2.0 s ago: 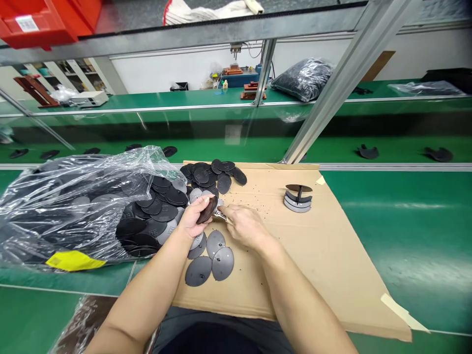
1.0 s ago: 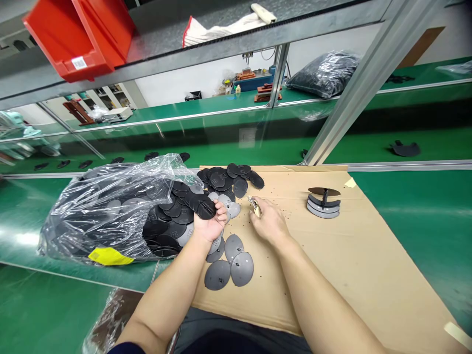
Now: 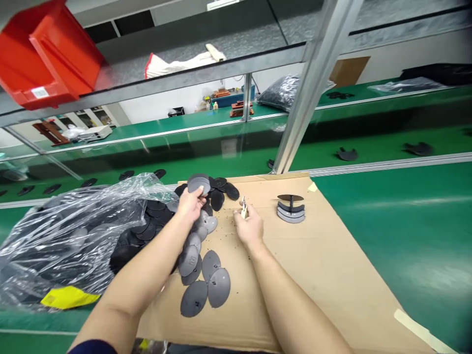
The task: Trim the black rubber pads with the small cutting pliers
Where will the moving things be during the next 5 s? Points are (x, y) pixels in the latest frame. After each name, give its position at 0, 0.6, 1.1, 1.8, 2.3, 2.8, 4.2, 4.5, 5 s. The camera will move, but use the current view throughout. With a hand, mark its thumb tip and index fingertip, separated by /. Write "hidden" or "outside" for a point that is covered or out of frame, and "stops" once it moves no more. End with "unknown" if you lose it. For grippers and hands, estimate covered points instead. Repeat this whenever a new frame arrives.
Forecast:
small cutting pliers with cream handles: (244, 208) (248, 212) (259, 212) (254, 205) (243, 211) (230, 219) (221, 224) stops
stack of black rubber pads: (198, 185) (200, 172) (192, 172) stops
stack of black rubber pads: (271, 164) (271, 164) (273, 166) (226, 180) (205, 230) (198, 231) (193, 223) stops
left hand: (204, 186)/(199, 186) (225, 163)/(221, 158) (274, 168)/(273, 164) (222, 175)/(214, 170) (205, 219)/(209, 206) (201, 217)/(207, 209) (196, 215)/(197, 211) stops
right hand: (236, 210)/(238, 203) (242, 209)/(245, 203) (252, 210)/(253, 204) (243, 206)/(249, 201) unknown

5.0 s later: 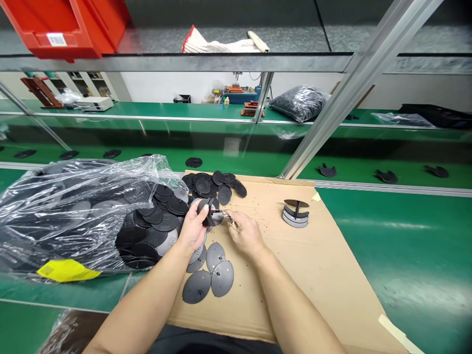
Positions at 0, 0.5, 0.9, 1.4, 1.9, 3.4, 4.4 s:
small cutting pliers with cream handles: (231, 220) (234, 218) (232, 220) (224, 224) (219, 228) (238, 211) (234, 214)
stack of black rubber pads: (209, 212) (208, 212) (205, 204) (204, 215) (208, 218) (204, 204) (212, 211)
left hand: (210, 206)/(207, 200) (210, 207)/(203, 200) (206, 205)/(200, 203) (207, 205)/(207, 202) (212, 209)/(212, 206) (209, 209)/(205, 204) (218, 213)/(215, 206)
right hand: (232, 224)/(222, 214) (228, 222)/(224, 210) (228, 223)/(222, 214) (223, 230)/(217, 214) (222, 233)/(214, 218) (233, 210)/(230, 200) (222, 214)/(226, 217)

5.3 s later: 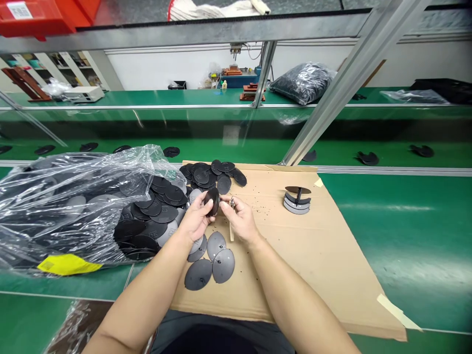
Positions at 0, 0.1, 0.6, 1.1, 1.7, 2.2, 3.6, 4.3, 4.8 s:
small cutting pliers with cream handles: (232, 211) (232, 212) (232, 211) (255, 197) (267, 200) (259, 195) hidden (236, 196) (236, 196)
stack of black rubber pads: (212, 202) (213, 203) (213, 204) (206, 150) stops
stack of curved black and grey rubber pads: (297, 201) (297, 201) (297, 201) (297, 201) (300, 202) (244, 164) (217, 202) (212, 203) (213, 204)
left hand: (215, 201)/(212, 192) (214, 201)/(212, 192) (214, 201)/(216, 197) (211, 152)/(211, 144) (310, 197)/(308, 192) (245, 160)/(245, 163) (219, 202)/(216, 196) (216, 200)/(216, 199) (219, 200)/(217, 202)
right hand: (221, 204)/(219, 200) (220, 207)/(217, 200) (220, 208)/(217, 205) (245, 190)/(255, 186) (263, 192)/(262, 190) (249, 189)/(262, 185) (219, 210)/(225, 188) (220, 217)/(219, 194) (224, 216)/(220, 195)

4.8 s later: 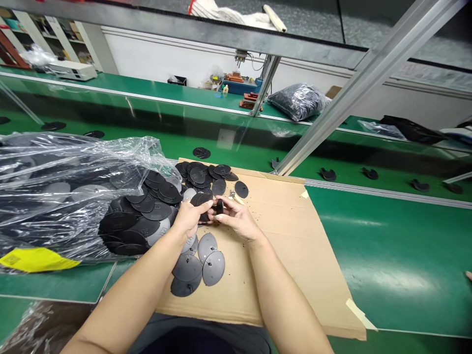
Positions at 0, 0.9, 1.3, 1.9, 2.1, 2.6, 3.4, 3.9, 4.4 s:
small cutting pliers with cream handles: (235, 198) (235, 198) (232, 201) (246, 203) (255, 200) (225, 212) (225, 214) (229, 218) (232, 219)
grey oval rubber pad: hidden (271, 201) (269, 219) stops
left hand: (216, 201)/(212, 203) (205, 197)/(211, 200) (212, 197)/(210, 195) (214, 198)/(206, 194) (212, 198)/(206, 195) (208, 192)/(204, 195) (211, 197)/(207, 198) (212, 199)/(209, 199) (214, 200)/(211, 200)
right hand: (219, 217)/(217, 196) (268, 206)/(266, 197) (221, 207)/(237, 196) (234, 208)/(241, 196) (241, 207)/(246, 190) (221, 217)/(222, 202) (221, 218)/(219, 209) (223, 225)/(216, 220) (224, 227)/(217, 223)

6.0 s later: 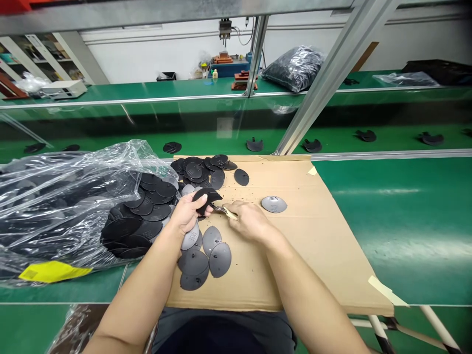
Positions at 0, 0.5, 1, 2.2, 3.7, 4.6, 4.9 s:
small cutting pliers with cream handles: (227, 212) (234, 223) hidden (217, 210) (228, 203) (227, 205) (227, 207)
stack of curved black and grey rubber pads: (206, 200) (211, 211) (209, 198) (198, 208) (207, 194) stops
left hand: (210, 195)/(208, 196) (209, 211)/(215, 209) (209, 197)/(209, 193) (180, 186)/(192, 200) (210, 193)/(205, 189) (211, 196)/(209, 193) (211, 192)/(208, 192)
right hand: (233, 218)/(224, 214) (238, 235)/(235, 235) unknown

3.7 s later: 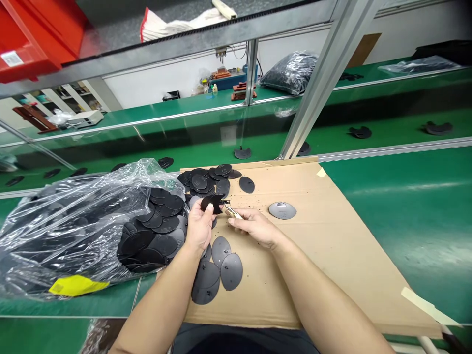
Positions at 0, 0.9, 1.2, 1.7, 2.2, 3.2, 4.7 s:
stack of curved black and grey rubber pads: (212, 205) (214, 207) (212, 207) (212, 207) (213, 195) (213, 207) (214, 211)
left hand: (215, 204)/(209, 200) (216, 207)/(214, 204) (215, 203)/(213, 203) (212, 207)/(211, 203) (210, 205)/(202, 192) (216, 205)/(208, 205) (213, 202)/(207, 204)

